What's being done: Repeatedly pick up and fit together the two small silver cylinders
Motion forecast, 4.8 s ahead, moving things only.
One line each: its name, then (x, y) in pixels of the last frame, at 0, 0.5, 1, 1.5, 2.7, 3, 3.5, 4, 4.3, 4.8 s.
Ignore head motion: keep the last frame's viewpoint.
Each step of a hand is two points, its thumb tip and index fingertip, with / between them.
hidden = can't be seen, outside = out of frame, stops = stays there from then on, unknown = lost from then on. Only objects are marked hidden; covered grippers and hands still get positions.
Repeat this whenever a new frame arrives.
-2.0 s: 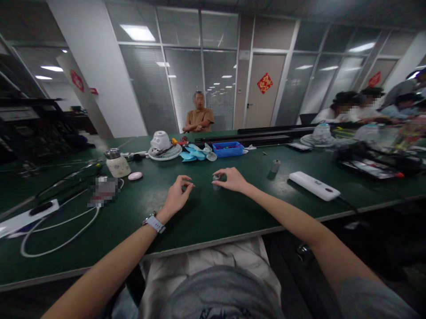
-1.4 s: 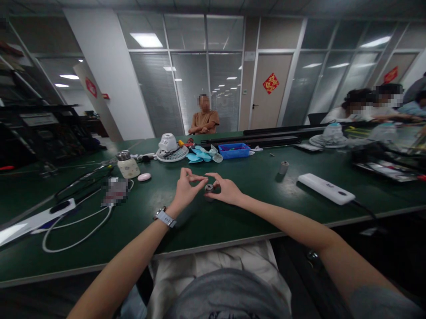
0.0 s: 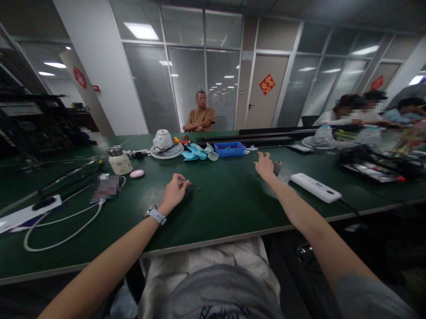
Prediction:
small silver cylinder: (278, 167) (278, 167) hidden hidden hidden (215, 180) (208, 186) (205, 186) (221, 181) (276, 168)
tiny dark metal part: (199, 190) (200, 190) (265, 157) (264, 158) hidden hidden hidden hidden hidden hidden
left hand: (188, 181)/(184, 180) (188, 182)/(185, 180) (189, 183)/(185, 180) (189, 182)/(186, 181) (192, 185)/(188, 182) (199, 185)/(193, 180) (205, 181)/(198, 172) (199, 189)/(192, 183) (190, 180)/(184, 177) (190, 182)/(184, 179)
right hand: (253, 163)/(255, 155) (201, 191)/(199, 190) (266, 156)/(266, 156) (266, 157)/(266, 157) (259, 175)/(261, 171) (209, 190)/(208, 177) (201, 196)/(201, 174) (201, 196)/(201, 182) (218, 190)/(215, 182) (273, 168)/(274, 165)

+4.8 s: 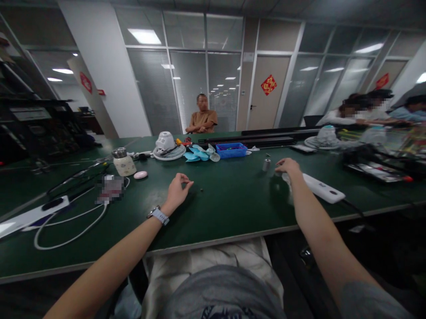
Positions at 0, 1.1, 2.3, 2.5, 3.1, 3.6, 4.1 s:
small silver cylinder: (266, 164) (266, 164) (266, 164) (265, 163) (206, 190) (205, 191) (215, 184)
tiny dark metal part: (202, 190) (276, 155) hidden hidden hidden hidden hidden
left hand: (193, 182)/(187, 180) (191, 185)/(188, 181) (191, 187)/(190, 182) (191, 187)/(190, 182) (205, 186)/(200, 178) (201, 182)/(192, 176) (196, 184)/(190, 181)
right hand: (276, 168)/(276, 166) (275, 155)/(276, 155) (263, 162)/(269, 156) (259, 163)/(261, 159) (202, 198)/(203, 177) (203, 200)/(205, 178) (211, 190)/(212, 182)

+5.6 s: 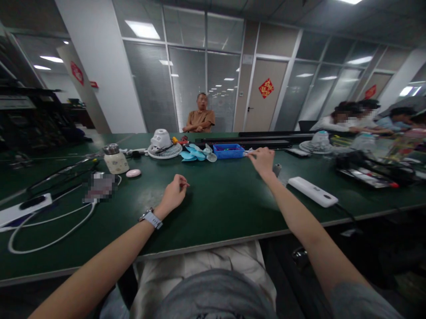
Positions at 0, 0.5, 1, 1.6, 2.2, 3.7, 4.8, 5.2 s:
small silver cylinder: (278, 169) (278, 169) (278, 169) (221, 180) (212, 188) (279, 172) stops
tiny dark metal part: hidden hidden hidden hidden hidden (196, 194) (285, 164) (280, 165)
left hand: (186, 186)/(186, 182) (187, 187)/(186, 183) (187, 188)/(187, 184) (193, 186)/(191, 182) (208, 182)/(199, 173) (179, 174)/(173, 174) (182, 176)/(174, 174) (183, 176)/(174, 174)
right hand: (247, 154)/(247, 156) (266, 158)/(267, 160) (269, 168)/(275, 162) (218, 189)/(217, 177) (202, 200)/(203, 177) (273, 161)/(280, 156) (286, 164)/(288, 164) (281, 164)/(283, 165)

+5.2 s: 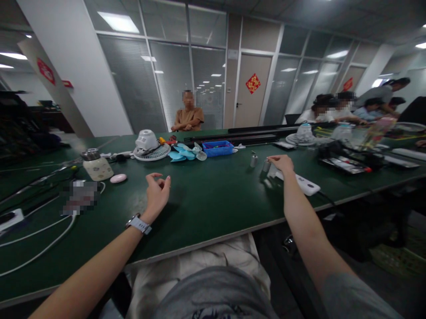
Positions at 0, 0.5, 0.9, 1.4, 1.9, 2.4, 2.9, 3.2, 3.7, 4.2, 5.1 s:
small silver cylinder: (254, 161) (254, 161) (255, 159) (196, 187) (194, 190) (193, 189) (197, 184) (235, 165) (246, 163) (256, 162) (256, 162)
tiny dark metal part: hidden hidden hidden hidden hidden hidden (186, 193) (186, 193) (186, 193) (185, 197) (257, 157)
left hand: (170, 178)/(161, 176) (172, 178)/(163, 176) (175, 179)/(166, 177) (184, 184)/(176, 178) (193, 183)/(187, 172) (186, 186)/(179, 177) (178, 182)/(175, 178) (177, 182)/(174, 179) (175, 182)/(172, 178) (168, 178)/(164, 176) (175, 187)/(177, 184)
right hand: (269, 158)/(270, 158) (258, 154)/(265, 150) (250, 160)/(253, 158) (195, 191)/(194, 182) (192, 194)/(192, 178) (192, 194)/(191, 181) (196, 191)/(195, 180) (231, 169)/(233, 162) (243, 160)/(245, 151) (187, 197)/(184, 195) (258, 154)/(259, 157)

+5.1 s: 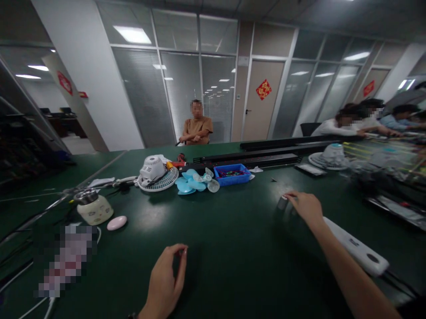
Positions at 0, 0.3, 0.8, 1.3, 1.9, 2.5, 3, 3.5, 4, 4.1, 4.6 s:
small silver cylinder: hidden hidden hidden (308, 216) (224, 291) outside outside (302, 278) (341, 297) stops
left hand: (185, 258)/(187, 249) (187, 254)/(185, 244) (189, 251)/(187, 241) (191, 253)/(190, 242) (213, 255)/(211, 242) (205, 261)/(192, 247) (188, 248)/(183, 239) (184, 252)/(181, 263) (166, 251)/(170, 263) (164, 250)/(170, 261) (170, 248)/(174, 262)
right hand: (287, 194)/(287, 196) (282, 195)/(282, 196) (281, 199)/(285, 192) (294, 208)/(298, 197) (210, 269)/(207, 235) (209, 285)/(209, 242) (212, 286)/(209, 258) (275, 243)/(268, 227) (293, 212)/(296, 201) (273, 209)/(273, 198) (205, 274)/(204, 266)

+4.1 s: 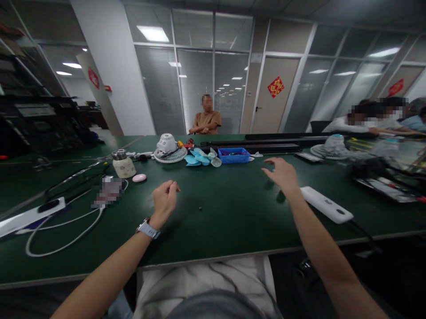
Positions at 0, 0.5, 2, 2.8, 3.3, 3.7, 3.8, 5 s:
small silver cylinder: (273, 174) (273, 174) (273, 174) (277, 175) (205, 197) (205, 200) (204, 200) (269, 175)
tiny dark metal part: (201, 208) (201, 209) (285, 180) hidden hidden hidden hidden hidden
left hand: (174, 183)/(178, 193) (178, 184)/(180, 195) (181, 185)/(180, 195) (185, 186)/(182, 198) (200, 195)/(199, 192) (206, 195)/(205, 193) (202, 193)/(202, 192) (187, 189)/(189, 187)
right hand: (260, 171)/(262, 165) (202, 209)/(202, 206) (286, 182)/(287, 179) (268, 172)/(276, 171) (202, 204)/(206, 195) (200, 206)/(204, 196) (200, 207)/(204, 197) (265, 176)/(268, 170)

